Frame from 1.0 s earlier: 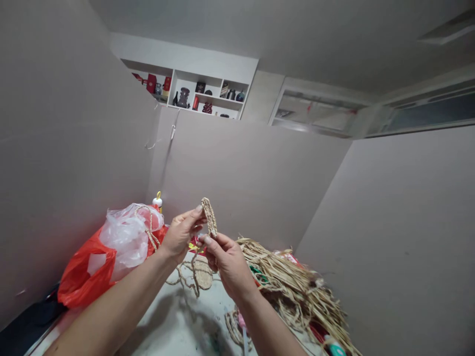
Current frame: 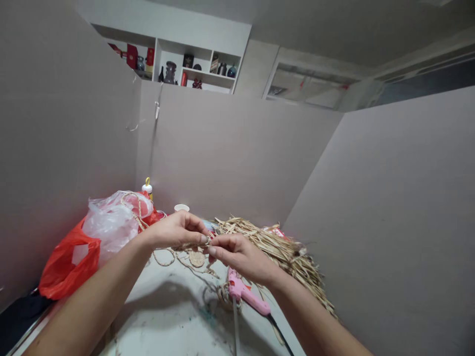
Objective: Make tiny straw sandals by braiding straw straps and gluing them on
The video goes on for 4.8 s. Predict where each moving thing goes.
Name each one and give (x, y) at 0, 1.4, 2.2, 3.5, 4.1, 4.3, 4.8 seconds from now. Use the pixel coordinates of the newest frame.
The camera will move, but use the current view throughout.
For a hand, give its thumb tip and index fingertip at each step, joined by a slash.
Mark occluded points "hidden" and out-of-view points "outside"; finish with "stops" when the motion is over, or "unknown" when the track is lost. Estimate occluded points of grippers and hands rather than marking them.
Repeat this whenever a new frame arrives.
woven straw sandal sole with trailing braid: (209, 242) (216, 206) (216, 214) (238, 212) (236, 213) (233, 212) (222, 211)
left hand: (212, 241)/(212, 244) (213, 214)/(211, 215) (211, 223)/(206, 226) (214, 221)/(215, 226) (216, 212)/(216, 218) (212, 208)/(212, 213) (201, 204)/(202, 211)
right hand: (207, 249)/(207, 262) (228, 218)/(229, 220) (224, 216)/(220, 215) (243, 204)/(240, 210) (240, 208)/(239, 209) (237, 209)/(238, 209) (219, 219)/(217, 212)

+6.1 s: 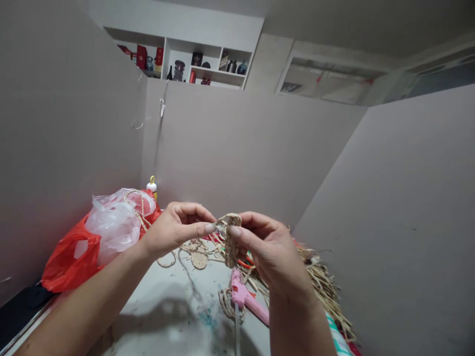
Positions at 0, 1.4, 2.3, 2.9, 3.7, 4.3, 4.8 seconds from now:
woven straw sandal sole with trailing braid: (232, 239) (238, 229) (248, 221) (250, 217) (250, 221) (256, 220) (251, 214)
left hand: (218, 229)/(217, 228) (225, 235)/(234, 225) (227, 243)/(242, 223) (232, 240)/(238, 223) (234, 243)/(233, 240) (231, 238)/(230, 232) (227, 228)/(224, 224)
right hand: (228, 227)/(228, 229) (240, 217)/(240, 220) (255, 210)/(256, 211) (258, 209)/(261, 209) (259, 213)/(261, 214) (264, 213)/(271, 216) (261, 214)/(268, 214)

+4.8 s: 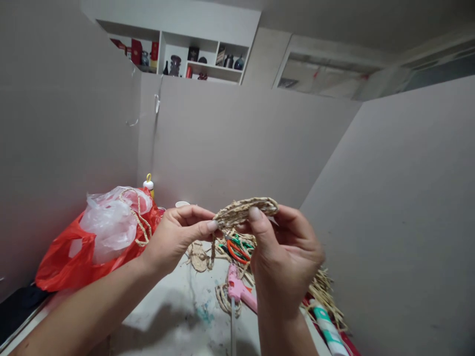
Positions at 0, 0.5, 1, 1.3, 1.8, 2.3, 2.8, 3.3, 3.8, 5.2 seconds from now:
woven straw sandal sole with trailing braid: (244, 211) (233, 213) (236, 220) (239, 223) (217, 236) (221, 234) (238, 231) (249, 219) (248, 221) (247, 217)
left hand: (220, 225)/(218, 221) (205, 214)/(203, 211) (209, 219)/(204, 218) (208, 220)/(204, 219) (204, 233)/(204, 235) (215, 233)/(219, 218) (214, 227)/(223, 220) (209, 230)/(220, 226) (221, 239)/(221, 239) (233, 251)/(240, 261)
right hand: (253, 210)/(261, 210) (235, 221)/(234, 203) (243, 231)/(239, 226) (255, 240)/(250, 217) (248, 225)/(244, 216) (218, 242)/(220, 253) (233, 221)/(231, 225) (249, 209)/(250, 215) (248, 211)/(247, 215) (252, 208)/(251, 213)

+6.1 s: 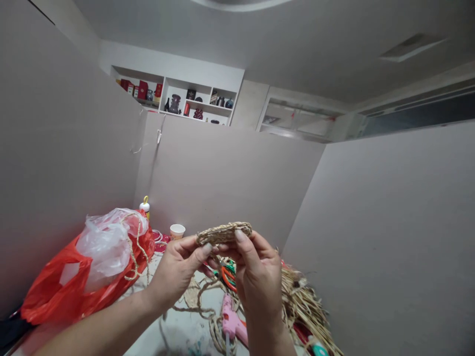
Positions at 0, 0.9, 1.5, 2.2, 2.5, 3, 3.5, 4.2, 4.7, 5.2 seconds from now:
woven straw sandal sole with trailing braid: (224, 234) (210, 257) (224, 244) (232, 233) (230, 232) (214, 247) (209, 259) (221, 249) (232, 239) (241, 236)
left hand: (215, 247)/(223, 241) (208, 262)/(208, 272) (210, 259)/(220, 256) (219, 255)/(223, 252) (216, 249)/(218, 244) (195, 254)/(200, 259) (203, 260)/(211, 260) (205, 254)/(213, 256) (213, 264)/(224, 241) (211, 262)/(220, 238)
right hand: (236, 232)/(230, 235) (213, 264)/(208, 271) (223, 241)/(222, 244) (235, 230)/(236, 230) (234, 227)/(237, 228) (229, 244)/(231, 224) (213, 267)/(209, 277) (224, 241)/(222, 241) (239, 231)/(241, 234) (249, 227)/(250, 233)

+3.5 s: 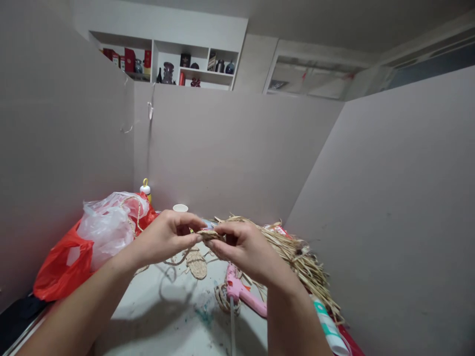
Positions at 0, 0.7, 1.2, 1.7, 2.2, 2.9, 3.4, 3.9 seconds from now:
woven straw sandal sole with trailing braid: (209, 235) (221, 225) (232, 215) (241, 210) (246, 210) (244, 208) (226, 230) (211, 244)
left hand: (203, 237)/(211, 237) (205, 231)/(212, 232) (214, 240)/(224, 217) (211, 238)/(220, 214) (213, 244)/(227, 237) (213, 242)/(217, 248) (217, 232)/(217, 221) (198, 212)/(197, 198)
right hand: (213, 243)/(210, 253) (223, 217)/(221, 217) (239, 204)/(241, 208) (250, 200)/(252, 206) (255, 199)/(259, 206) (255, 199)/(259, 209) (226, 221)/(230, 228) (208, 233)/(210, 237)

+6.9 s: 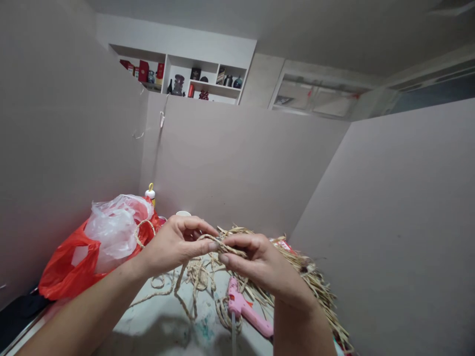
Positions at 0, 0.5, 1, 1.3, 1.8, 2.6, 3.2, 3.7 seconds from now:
woven straw sandal sole with trailing braid: (225, 248) (234, 229) (219, 244) (221, 248) (228, 238) (228, 236) (226, 251) (228, 244)
left hand: (219, 245)/(221, 240) (220, 235)/(218, 236) (222, 238)/(226, 257) (225, 239)/(229, 260) (232, 245)/(232, 259) (229, 248)/(228, 267) (230, 242)/(233, 265) (235, 255)/(229, 266)
right hand: (219, 257)/(215, 258) (238, 228)/(233, 229) (228, 236)/(219, 233) (230, 235)/(219, 232) (230, 229)/(219, 229) (223, 236)/(223, 252) (235, 233)/(220, 239) (240, 228)/(223, 240)

